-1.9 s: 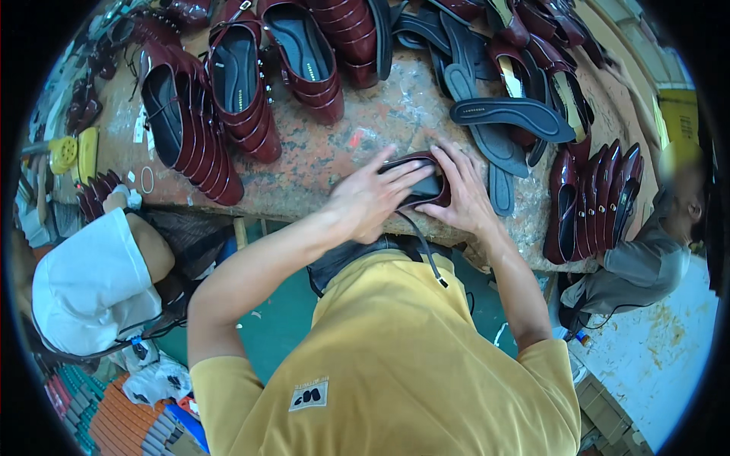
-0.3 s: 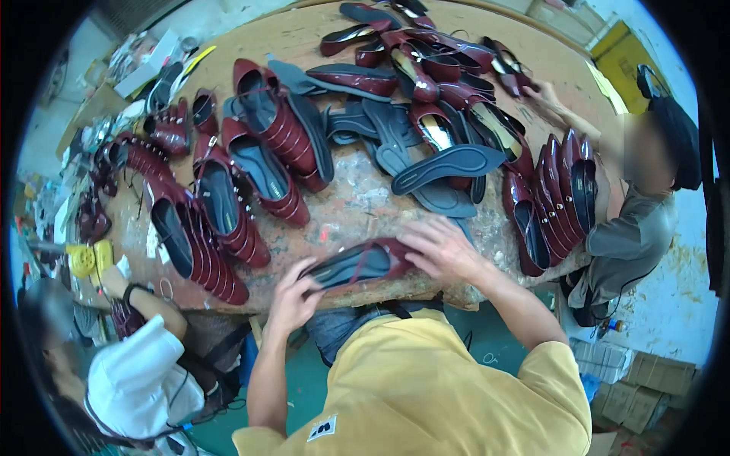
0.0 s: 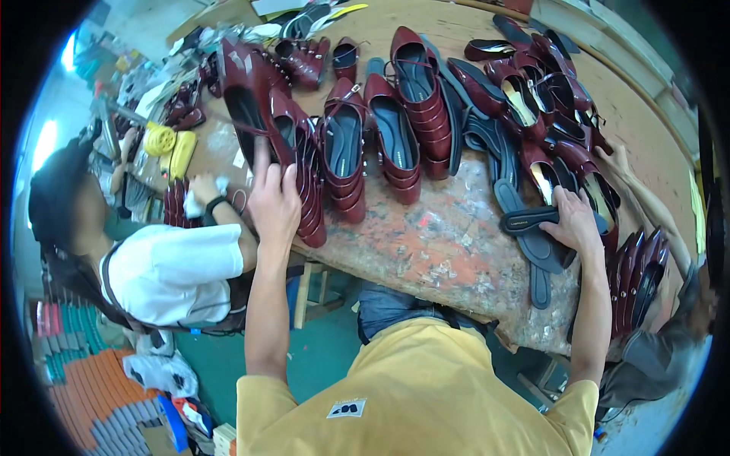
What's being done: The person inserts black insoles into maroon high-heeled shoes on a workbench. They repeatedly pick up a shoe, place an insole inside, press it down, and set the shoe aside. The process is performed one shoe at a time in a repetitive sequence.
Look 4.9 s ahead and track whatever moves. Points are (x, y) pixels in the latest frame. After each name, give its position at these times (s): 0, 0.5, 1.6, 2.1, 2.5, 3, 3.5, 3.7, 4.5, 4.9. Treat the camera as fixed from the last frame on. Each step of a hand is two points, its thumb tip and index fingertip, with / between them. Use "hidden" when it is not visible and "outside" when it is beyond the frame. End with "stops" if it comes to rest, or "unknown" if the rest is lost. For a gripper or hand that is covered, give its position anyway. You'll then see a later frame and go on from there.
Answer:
maroon strapped shoe: (249, 100) (285, 137) (305, 138) (305, 138) (305, 138) hidden hidden hidden hidden hidden
maroon strapped shoe: (519, 100) (519, 100) (452, 258) (450, 259) (451, 261) (446, 258) (458, 256) (468, 261) (453, 238) (518, 268)
black insole: (245, 112) (282, 148) (304, 144) (304, 144) (304, 144) hidden hidden hidden hidden hidden
black insole: (545, 218) (540, 266) (520, 231) (438, 260) (445, 261) (449, 258) (451, 253) (461, 259) (464, 243) (448, 246)
left hand: (287, 171)/(279, 163) (286, 185)/(268, 172) (399, 275)/(408, 262) (398, 270)/(398, 239) (397, 278)/(404, 253) (418, 283)/(445, 256) (414, 281)/(442, 264) (413, 282)/(449, 263) (437, 253)/(449, 201) (491, 281)/(538, 258)
right hand: (547, 228)/(556, 205) (537, 268)/(546, 256) (516, 247)/(525, 234) (435, 266)/(425, 255) (431, 268)/(426, 264) (465, 261)/(469, 231) (459, 269)/(464, 260) (473, 280)/(484, 233) (481, 288)/(484, 268) (505, 292)/(488, 266)

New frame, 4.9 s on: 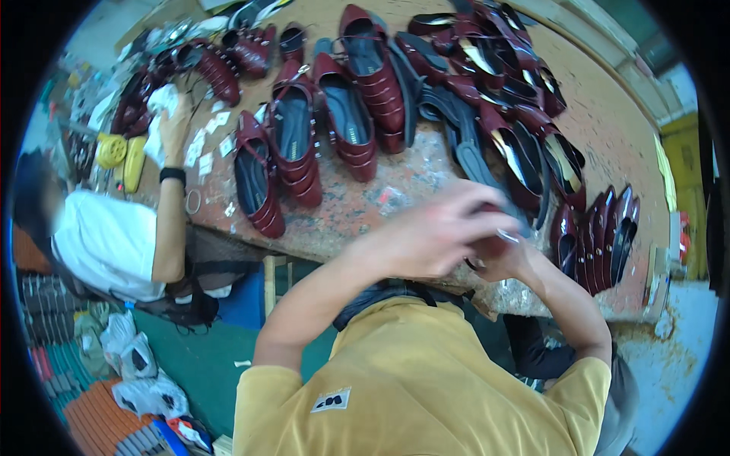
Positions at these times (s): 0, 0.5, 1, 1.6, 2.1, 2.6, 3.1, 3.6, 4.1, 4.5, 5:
maroon strapped shoe: (490, 237) (410, 232) (230, 121) (233, 159) stops
maroon strapped shoe: (421, 57) (421, 57) (421, 57) (421, 57) (422, 42) (414, 252) (419, 248) (423, 248) (439, 246) (436, 240) (441, 245)
black insole: (414, 221) (396, 226) (228, 142) (233, 167) stops
black insole: (479, 171) (479, 171) (481, 175) (491, 195) (488, 207) (497, 190) (423, 241) (430, 246) (444, 242) (435, 234) (452, 237)
left hand: (464, 252)/(513, 224) (361, 245)/(361, 220) (254, 186)/(238, 200) (434, 95)/(464, 78) (403, 47)/(389, 15) (368, 268)/(387, 239) (380, 256)/(379, 226) (374, 269)/(380, 244) (394, 268)/(425, 238) (396, 265)/(421, 243) (409, 275)/(454, 254)
right hand: (477, 263)/(457, 238) (368, 270)/(353, 229) (472, 193)/(486, 168) (468, 216)/(486, 205) (472, 192)/(480, 194) (484, 197)/(498, 187) (417, 251)/(407, 240) (403, 257)/(393, 241) (461, 245)/(471, 224) (443, 253)/(444, 245) (451, 269)/(470, 217)

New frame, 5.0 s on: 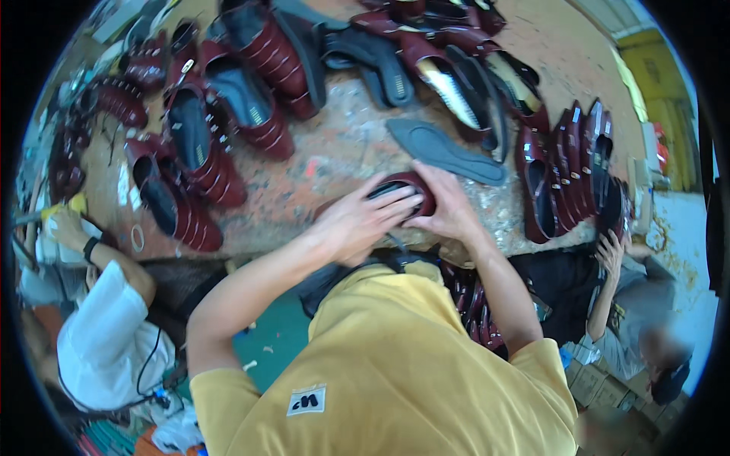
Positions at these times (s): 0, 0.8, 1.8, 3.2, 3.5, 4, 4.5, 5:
maroon strapped shoe: (394, 199) (465, 172) (322, 192) (152, 178) stops
maroon strapped shoe: (535, 185) (535, 185) (535, 185) (535, 185) (495, 217) (303, 172) (289, 187) (300, 210)
nested stack of maroon shoes: (579, 165) (579, 165) (579, 165) (574, 190) (577, 190) (556, 1) outside outside
black insole: (396, 194) hidden (304, 192) hidden (139, 197) (139, 197) (139, 197) hidden
left hand: (365, 243)/(408, 208) (448, 207)/(494, 161) (283, 215)/(265, 208) (516, 257)/(522, 236) (462, 289)/(460, 269) (340, 266)/(317, 266) (324, 250)/(303, 253) (327, 279)/(314, 268)
right hand: (410, 224)/(416, 163) (447, 212)/(425, 170) (342, 241)/(316, 214) (586, 225)/(589, 218) (602, 229)/(592, 219) (602, 65)/(585, 44) outside outside

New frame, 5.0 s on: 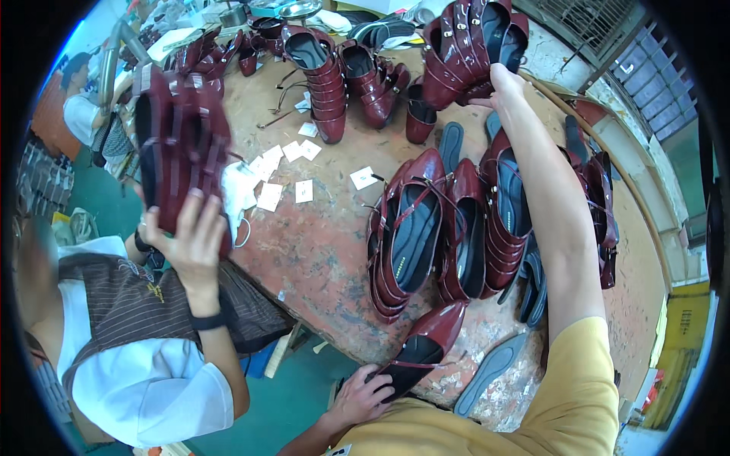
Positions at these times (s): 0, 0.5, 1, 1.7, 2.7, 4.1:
maroon strapped shoe: (419, 351) (424, 360) (426, 362) (400, 194) (406, 176) (406, 176)
nested stack of maroon shoes: (470, 51) (465, 84) (447, 89) (462, 96) stops
maroon strapped shoe: (560, 329) (560, 329) (560, 329) (560, 329) (557, 318) (465, 371)
black insole: (490, 374) (490, 374) (490, 374) (490, 374) (496, 420) (471, 377)
left hand: (389, 402)/(390, 391) (385, 410)/(394, 395) (377, 417)/(386, 409) (407, 270)/(386, 238) (543, 375)/(542, 351) (418, 393)/(429, 372)
right hand: (488, 66)/(483, 70) (471, 88)/(472, 95) (465, 82)/(468, 70) (526, 371)/(528, 361) (464, 397)/(469, 379) (436, 381)/(426, 371)

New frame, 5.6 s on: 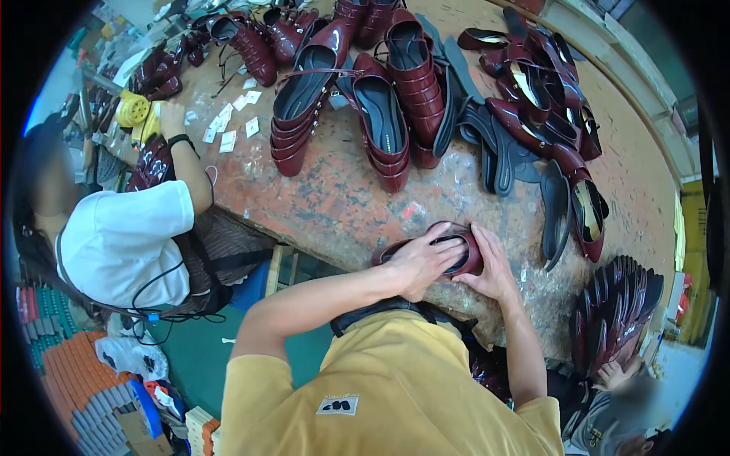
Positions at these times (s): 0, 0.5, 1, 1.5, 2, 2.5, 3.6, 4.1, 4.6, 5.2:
maroon strapped shoe: (439, 253) (458, 241) (418, 245) (426, 247) (364, 90) (376, 95) stops
maroon strapped shoe: (586, 211) (586, 211) (586, 211) (586, 211) (586, 211) (585, 213) (446, 262) (441, 266) (446, 263) (442, 260)
black insole: (448, 251) (430, 247) (410, 243) (412, 242) (366, 99) (379, 104) stops
black insole: (554, 211) (554, 211) (554, 211) (554, 211) (572, 208) (533, 278) (439, 258) (438, 261) (449, 257) (439, 253)
left hand: (430, 278)/(450, 261) (448, 260)/(468, 205) (381, 250)/(385, 215) (377, 252)/(371, 231) (388, 143)/(375, 131) (564, 193)/(570, 186) (393, 270)/(401, 249) (392, 276)/(403, 247) (407, 279)/(443, 255) (391, 270)/(421, 256)
right hand: (456, 283)/(474, 226) (470, 280)/(469, 264) (430, 290)/(417, 254) (420, 277)/(420, 249) (575, 233)/(573, 231) (547, 291)/(548, 274) (444, 267)/(434, 253) (415, 267)/(409, 254) (463, 266)/(474, 243) (450, 282)/(464, 243)

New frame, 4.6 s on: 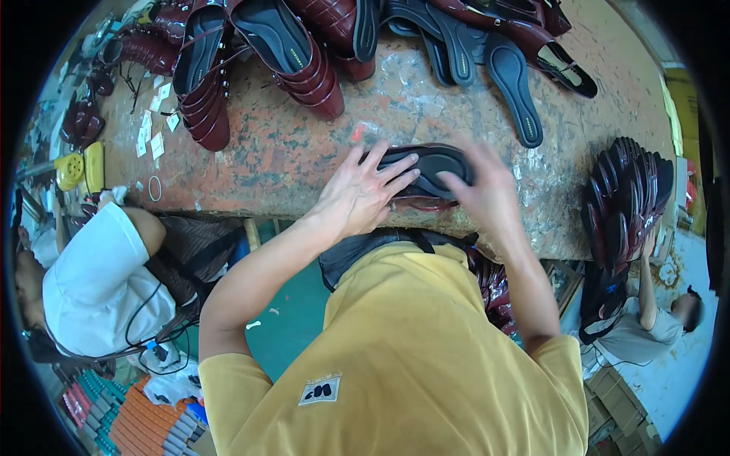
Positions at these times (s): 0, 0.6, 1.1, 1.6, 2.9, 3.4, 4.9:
maroon strapped shoe: (422, 179) (417, 178) (428, 177) (491, 157) (384, 187) (267, 125) (124, 17)
maroon strapped shoe: (479, 11) (479, 11) (479, 11) (479, 11) (479, 11) (479, 11) (420, 180)
black insole: (424, 171) (413, 170) (410, 170) hidden (373, 184) (261, 139) (121, 27)
black insole: (513, 89) (513, 89) (513, 89) (513, 89) (513, 89) (495, 125) (414, 182)
left hand: (383, 209)/(416, 170) (363, 205)/(391, 179) (408, 204)/(451, 179) (468, 192)/(506, 125) (351, 191)/(330, 174) (271, 168)/(246, 153) (364, 203)/(359, 167)
right hand: (442, 178)/(448, 148) (432, 201)/(434, 150) (446, 194)/(462, 134) (475, 195)/(481, 177) (450, 154)/(452, 117) (498, 145)/(501, 121) (394, 187)/(384, 180)

